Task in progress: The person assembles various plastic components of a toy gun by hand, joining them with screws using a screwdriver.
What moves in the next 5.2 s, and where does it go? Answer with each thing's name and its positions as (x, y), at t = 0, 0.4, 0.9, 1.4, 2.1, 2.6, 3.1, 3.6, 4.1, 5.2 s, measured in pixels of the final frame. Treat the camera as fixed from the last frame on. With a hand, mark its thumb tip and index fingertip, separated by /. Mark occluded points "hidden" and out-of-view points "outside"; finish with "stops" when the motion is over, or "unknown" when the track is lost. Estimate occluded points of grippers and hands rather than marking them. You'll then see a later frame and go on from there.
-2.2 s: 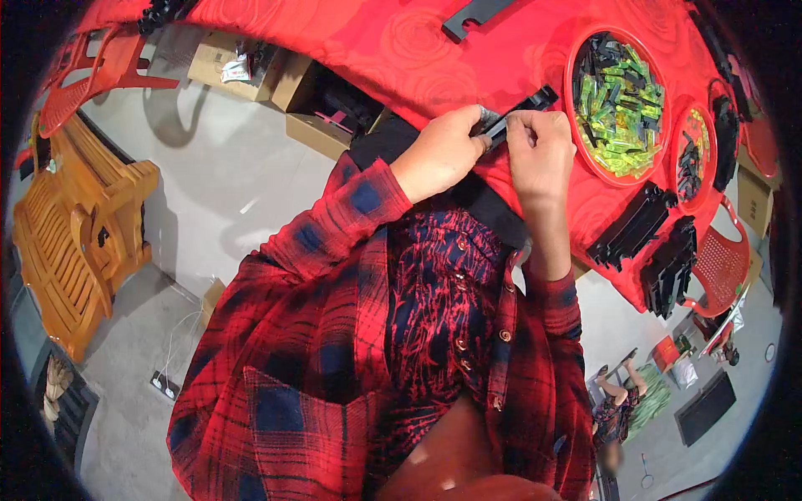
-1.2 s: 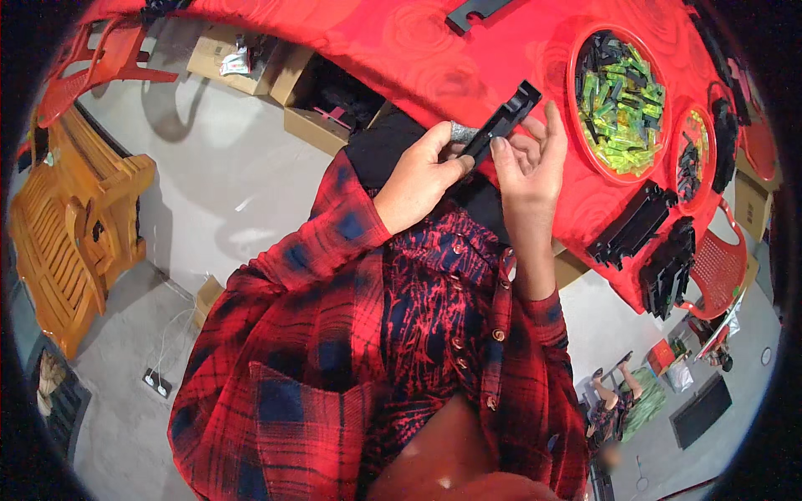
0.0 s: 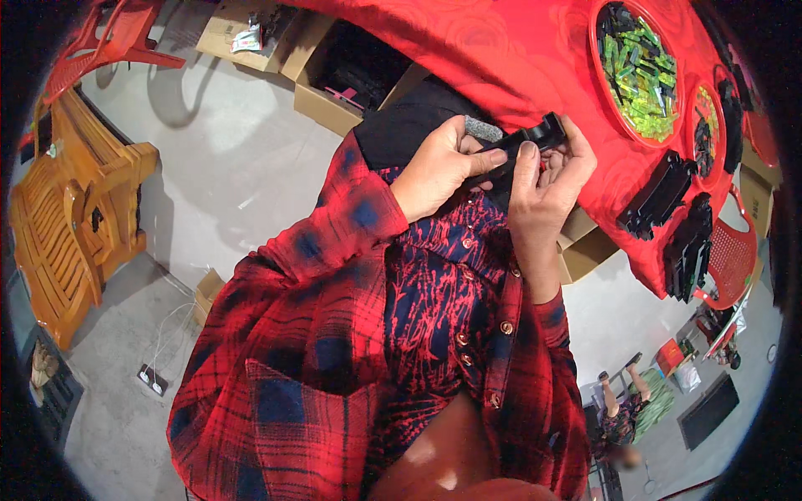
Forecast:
long black plastic toy gun slide: (504, 150) (515, 144) (521, 138) (539, 98) (560, 36) (564, 38) (569, 80) (563, 92) (561, 98) (540, 98)
left hand: (501, 146)/(496, 136) (509, 154)/(508, 153) (512, 148)/(514, 145) (546, 100)/(552, 96) (564, 46)/(562, 46) (548, 50)/(546, 44) (558, 86)/(560, 73) (555, 100)/(546, 101) (562, 100)/(548, 81) (538, 102)/(531, 98)
right hand: (526, 144)/(562, 122) (553, 132)/(576, 112) (565, 132)/(595, 118) (605, 122)/(605, 111) (593, 115)/(612, 110) (561, 125)/(566, 102) (649, 57)/(621, 35) (631, 70)/(617, 54) (622, 81)/(615, 66) (614, 85)/(601, 73)

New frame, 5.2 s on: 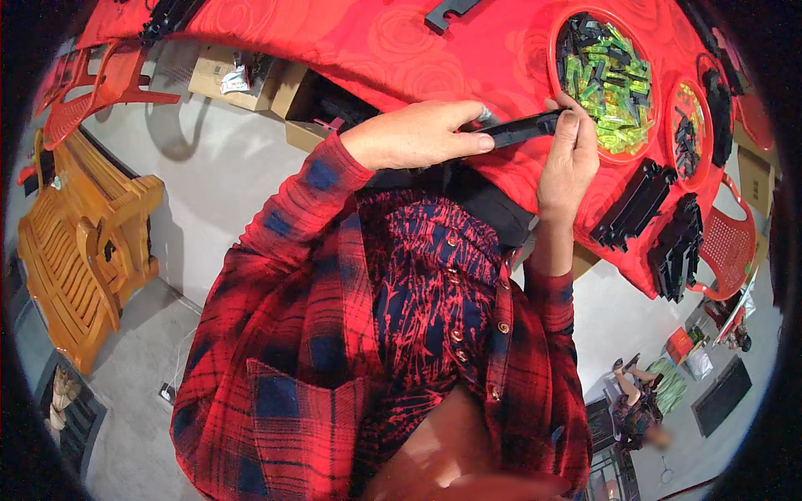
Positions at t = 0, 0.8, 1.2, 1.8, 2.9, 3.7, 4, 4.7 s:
long black plastic toy gun slide: (496, 135) (474, 70) (508, 102) (511, 145) (487, 129) (480, 102) (474, 106) (480, 101)
small translucent green plastic insert: hidden hidden hidden hidden hidden hidden (599, 77) (497, 100)
left hand: (491, 144)/(490, 135) (471, 64)/(488, 62) (499, 111)/(506, 99) (500, 150)/(493, 121) (488, 136)/(504, 123) (472, 103)/(461, 89) (468, 108)/(465, 88) (477, 102)/(461, 89)
right hand: (571, 112)/(561, 98) (474, 159)/(506, 130) (563, 113)/(590, 87) (542, 117)/(536, 121) (571, 88)/(549, 93) (586, 80)/(598, 94) (597, 80)/(598, 84) (509, 101)/(513, 93)

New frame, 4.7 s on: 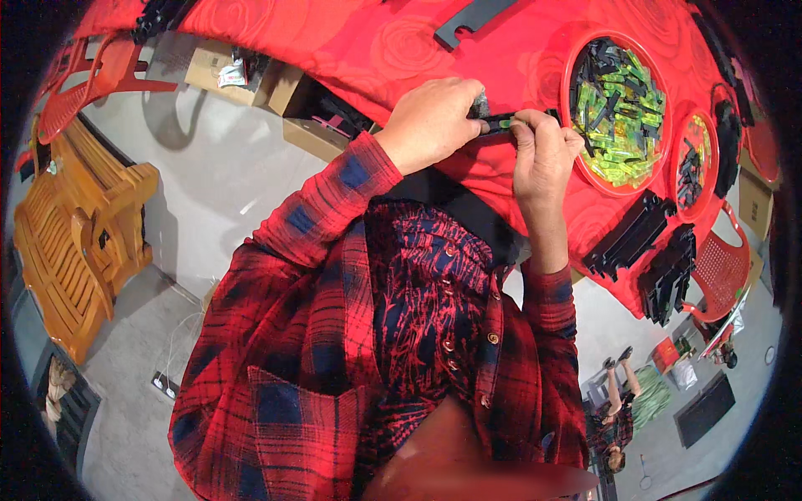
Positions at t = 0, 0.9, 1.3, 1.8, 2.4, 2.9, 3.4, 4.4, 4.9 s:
small translucent green plastic insert: (503, 124) (502, 129) (502, 129) (509, 124) (502, 125) (503, 125) (560, 156) (531, 138) (511, 127)
left hand: (481, 124)/(467, 108) (483, 128)/(470, 111) (482, 127)/(470, 109) (483, 129)/(468, 111) (484, 128)/(468, 111) (486, 130)/(470, 111) (479, 120)/(498, 102) (488, 141)/(502, 110) (472, 144)/(466, 114)
right hand: (515, 126)/(521, 119) (510, 131)/(519, 124) (509, 129)/(520, 122) (520, 126)/(527, 120) (512, 122)/(521, 118) (509, 122)/(517, 119) (572, 155)/(573, 152) (539, 142)/(547, 141) (517, 129)/(527, 123)

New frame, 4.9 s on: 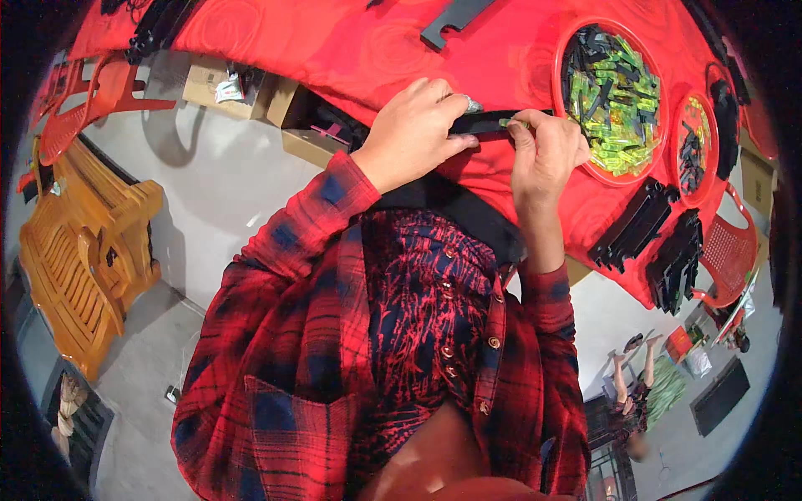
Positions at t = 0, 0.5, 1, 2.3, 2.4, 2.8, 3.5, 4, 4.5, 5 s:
long black plastic toy gun slide: (471, 124) (468, 126) (471, 128) (472, 127) (472, 127) (472, 127) (504, 147) (511, 177) (505, 177) (513, 146)
left hand: (467, 144)/(459, 114) (470, 145)/(462, 112) (470, 146)/(460, 115) (467, 143)/(463, 114) (467, 143)/(463, 113) (469, 143)/(462, 113) (491, 174)/(502, 126) (491, 149)/(512, 158) (492, 152)/(514, 167) (462, 106)/(506, 126)
right hand: (511, 125)/(521, 118) (511, 128)/(515, 122) (508, 131)/(513, 124) (507, 126)/(514, 119) (507, 124)/(513, 118) (522, 125)/(531, 117) (587, 113)/(580, 99) (594, 109)/(573, 102) (579, 107)/(567, 103) (615, 135)/(596, 116)

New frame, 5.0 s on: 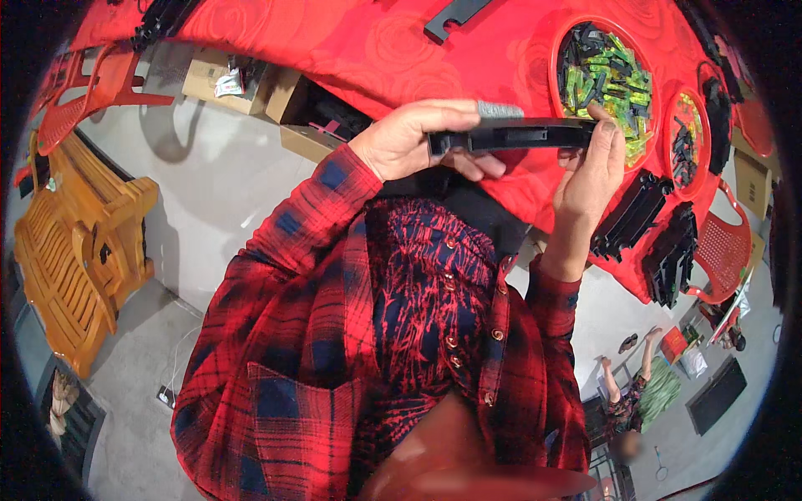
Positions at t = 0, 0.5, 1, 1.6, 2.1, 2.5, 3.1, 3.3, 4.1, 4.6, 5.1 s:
long black plastic toy gun slide: (514, 134) (506, 111) (495, 114) (485, 114) (484, 121) (487, 121) (478, 116) (473, 119) (491, 122) (485, 92) (468, 109)
left hand: (466, 92)/(506, 114) (478, 119)/(501, 130) (482, 124)/(493, 132) (472, 101)/(479, 120) (476, 99)/(475, 115) (476, 101)/(473, 115) (469, 105)/(469, 110) (463, 102)/(466, 116) (424, 48)/(476, 82) (445, 58)/(486, 61) (442, 59)/(496, 68)
right hand: (611, 123)/(592, 107) (511, 123)/(544, 103) (490, 136)/(518, 99) (481, 138)/(502, 104) (480, 140)/(505, 107) (479, 142)/(507, 107) (472, 143)/(497, 109) (477, 142)/(495, 108) (532, 141)/(538, 135) (502, 145)/(508, 141) (504, 146)/(507, 126)

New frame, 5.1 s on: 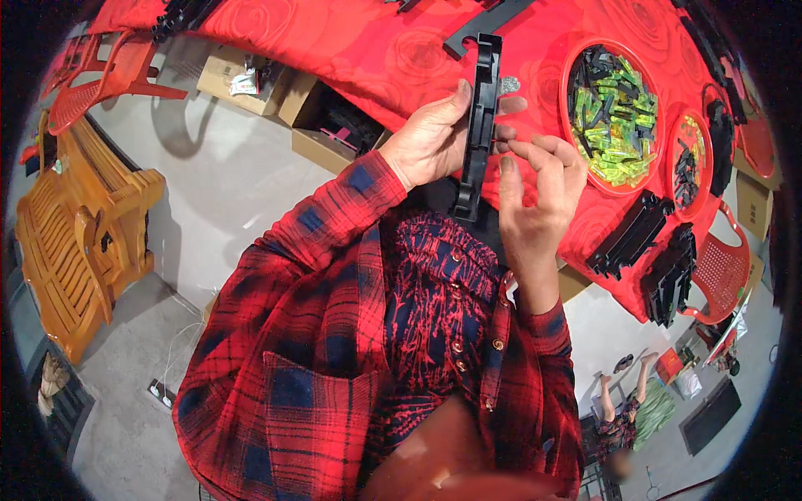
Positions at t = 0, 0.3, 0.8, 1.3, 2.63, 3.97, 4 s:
long black plastic toy gun slide: (480, 125) (484, 127) (488, 134) (488, 141) (492, 150) (533, 168) (534, 168)
left hand: (459, 76)/(509, 87) (464, 81)/(515, 93) (470, 88)/(517, 100) (491, 110)/(516, 115) (495, 122)/(516, 122) (477, 95)/(504, 109) (478, 96)/(501, 114)
right hand: (513, 163)/(518, 143) (516, 159)/(522, 138) (500, 167)/(511, 130) (490, 175)/(508, 135) (486, 185)/(504, 148) (525, 196)/(544, 161) (525, 196)/(544, 161)

